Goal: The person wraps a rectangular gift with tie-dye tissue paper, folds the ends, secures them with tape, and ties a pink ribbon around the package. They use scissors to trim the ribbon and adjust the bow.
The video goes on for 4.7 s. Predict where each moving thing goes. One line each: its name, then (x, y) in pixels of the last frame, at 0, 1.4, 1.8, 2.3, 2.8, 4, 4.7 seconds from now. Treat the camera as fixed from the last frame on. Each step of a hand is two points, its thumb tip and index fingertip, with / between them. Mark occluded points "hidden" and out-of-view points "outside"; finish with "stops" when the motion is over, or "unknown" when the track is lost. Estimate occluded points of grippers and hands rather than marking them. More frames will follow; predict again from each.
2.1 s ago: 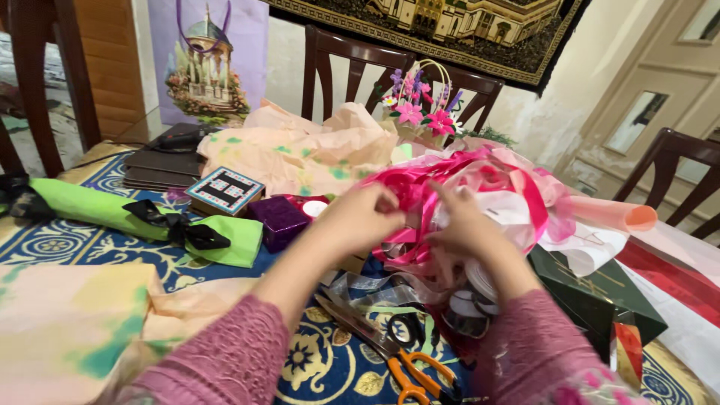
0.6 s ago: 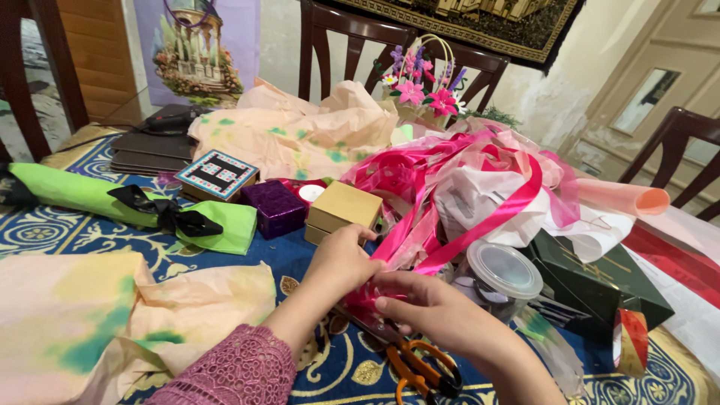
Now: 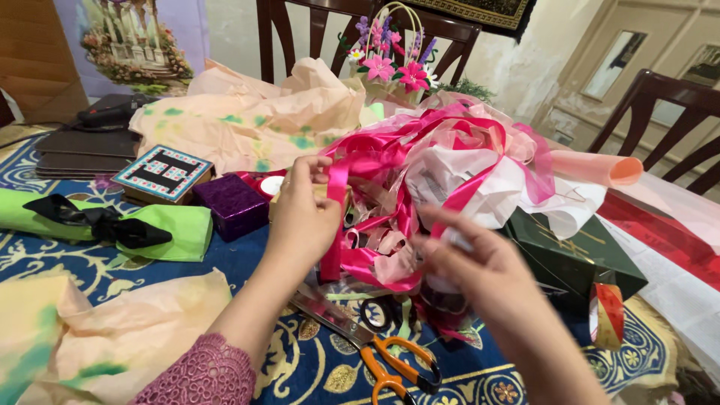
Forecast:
hot pink satin ribbon: (366, 219) (433, 227) stops
sheer pink ribbon with gold lettering: (523, 141) (523, 141) (523, 141) (503, 118) (405, 147) (90, 379) (73, 320)
left hand: (329, 196)/(324, 161) (383, 211)/(373, 159) (394, 221)/(381, 158) (399, 223)/(387, 159) (334, 169)/(253, 83) outside outside
right hand: (437, 249)/(427, 215) (533, 114)/(529, 105) (503, 148)/(498, 128) (508, 127)/(507, 108) (415, 93)/(404, 71) (283, 285)/(287, 297) (402, 241)/(386, 231)

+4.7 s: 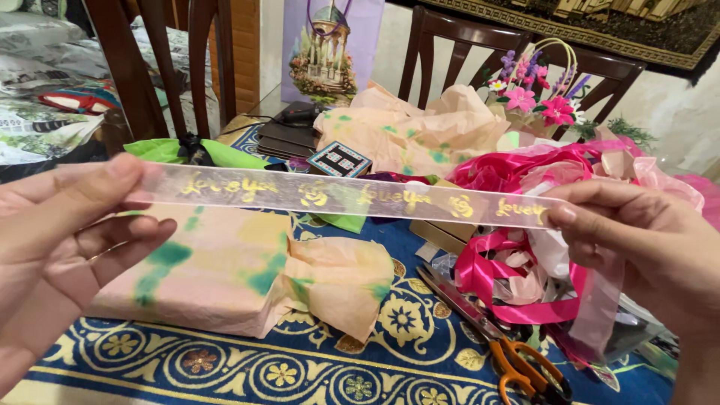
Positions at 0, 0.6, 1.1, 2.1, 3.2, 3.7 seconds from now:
sheer pink ribbon with gold lettering: (377, 199) (337, 209) (314, 332) (343, 326) (332, 341) (327, 334)
gift wrapped in tie-dye tissue: (208, 264) (208, 264) (208, 264) (173, 255) stops
left hand: (116, 165)/(137, 183) (143, 190)/(159, 184) (198, 368)/(213, 302) (304, 279)/(328, 244) (247, 374)/(244, 360) (235, 380)/(235, 355)
right hand: (570, 213)/(552, 207) (490, 234)/(488, 225) (456, 233)/(444, 231) (449, 256)/(442, 247) (388, 256)/(378, 241) (407, 263)/(408, 262)

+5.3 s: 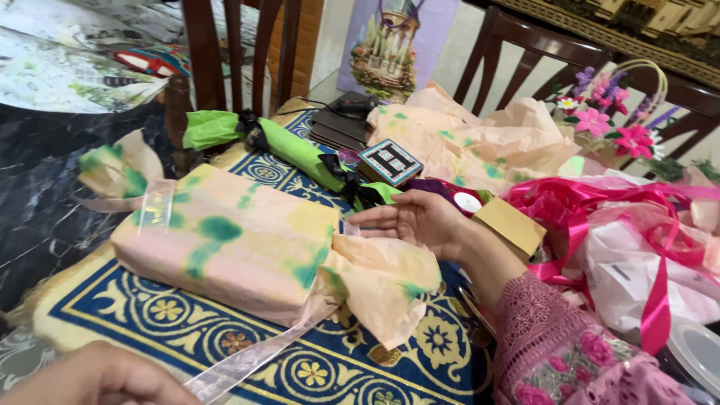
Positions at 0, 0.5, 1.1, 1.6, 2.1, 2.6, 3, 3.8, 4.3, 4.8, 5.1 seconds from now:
sheer pink ribbon with gold lettering: (302, 324) (304, 311) (302, 309) (262, 252) (292, 270) (332, 253) (316, 236) (315, 234) (323, 248) (320, 244) (322, 250)
right hand: (387, 199)/(351, 223) (352, 202)/(331, 212) (362, 190)/(349, 183) (279, 262)/(264, 231) (292, 300)/(314, 259) (341, 248)/(343, 216) (320, 206)/(334, 187) (337, 264)/(321, 248) (325, 263)/(331, 244) (327, 245)/(338, 234) (331, 254)/(345, 223)

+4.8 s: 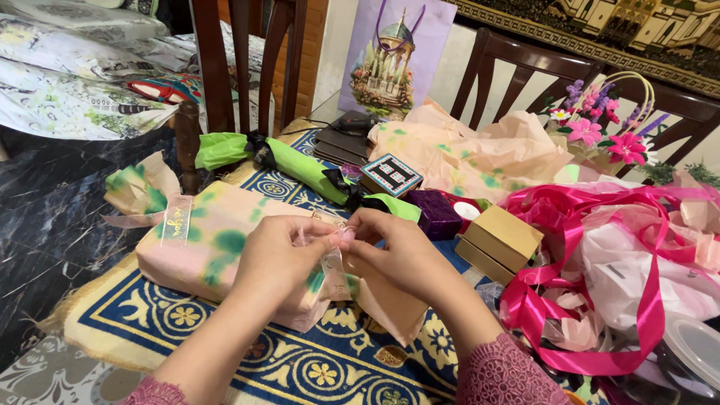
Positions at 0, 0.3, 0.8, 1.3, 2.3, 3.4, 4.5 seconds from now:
sheer pink ribbon with gold lettering: (338, 247) (339, 253) (341, 256) (344, 255) (339, 265) stops
left hand: (340, 242)/(335, 237) (330, 245)/(326, 245) (340, 240)/(329, 251) (340, 244)/(337, 250) (260, 252)/(255, 255) (204, 227)/(193, 207) (273, 274)/(243, 270)
right hand: (344, 247)/(353, 238) (347, 256)/(360, 228) (348, 266)/(346, 245) (363, 254)/(367, 217) (412, 271)/(410, 271) (434, 263)/(431, 256) (427, 278)/(418, 263)

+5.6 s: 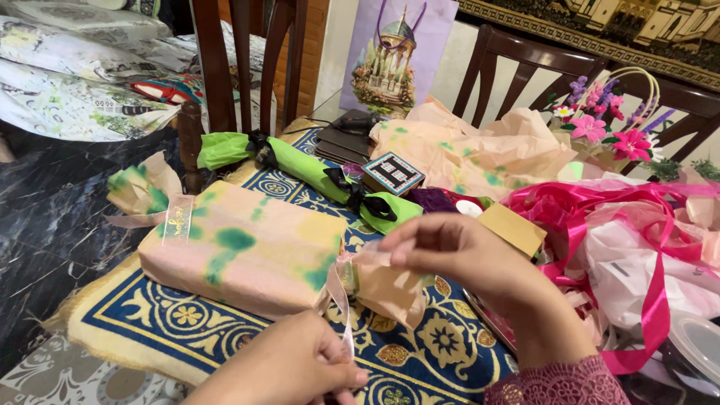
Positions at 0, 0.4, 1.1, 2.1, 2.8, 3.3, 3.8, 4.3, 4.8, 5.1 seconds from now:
sheer pink ribbon with gold lettering: (340, 281) (344, 298) (352, 273) (345, 276) (347, 269) (347, 275) stops
left hand: (361, 380)/(342, 397) (328, 282)/(352, 324) (345, 273)/(362, 274) (351, 282)/(343, 274) (353, 299)/(352, 293) (344, 288)/(335, 279) (338, 282)/(329, 275) (335, 286)/(327, 272) (341, 284)/(333, 274) (339, 282)/(332, 273)
right hand: (398, 261)/(386, 253) (380, 323)/(364, 323) (359, 296)/(362, 304) (362, 254)/(349, 272) (364, 256)/(372, 243) (359, 260)/(349, 252) (360, 262)/(349, 242) (356, 262)/(347, 250) (359, 268)/(345, 253) (351, 264)/(344, 260)

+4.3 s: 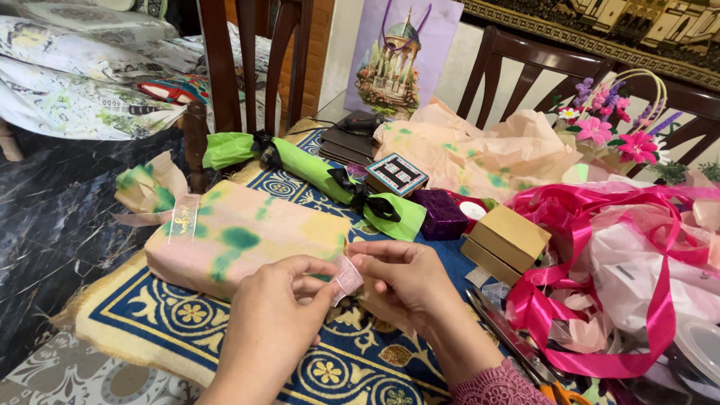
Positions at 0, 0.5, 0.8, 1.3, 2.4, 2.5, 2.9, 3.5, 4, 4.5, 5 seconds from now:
sheer pink ribbon with gold lettering: (348, 277) (350, 276) (350, 277) (354, 263) (353, 261) (353, 261) (353, 262) (350, 266) (343, 272) stops
sheer pink ribbon with gold lettering: (178, 216) (178, 216) (178, 216) (178, 216) (178, 216) (178, 216) (178, 216) (178, 216) (178, 216) (176, 204) (197, 183)
left hand: (339, 285)/(332, 272) (345, 283)/(338, 274) (344, 281)/(336, 273) (332, 294)/(326, 284) (311, 316)/(301, 314) (286, 302)/(278, 300) (295, 310)/(279, 307) (254, 271)/(258, 264) (167, 217)/(140, 189) (185, 203)/(185, 188) (206, 193)/(196, 176)
right hand: (360, 262)/(352, 250) (363, 268)/(350, 253) (355, 264)/(348, 260) (372, 225)/(373, 219) (416, 293)/(411, 246) (428, 276)/(421, 237) (397, 269)/(376, 248) (350, 311)/(339, 307) (354, 295)/(336, 279) (361, 287)/(340, 268) (366, 287)/(345, 266)

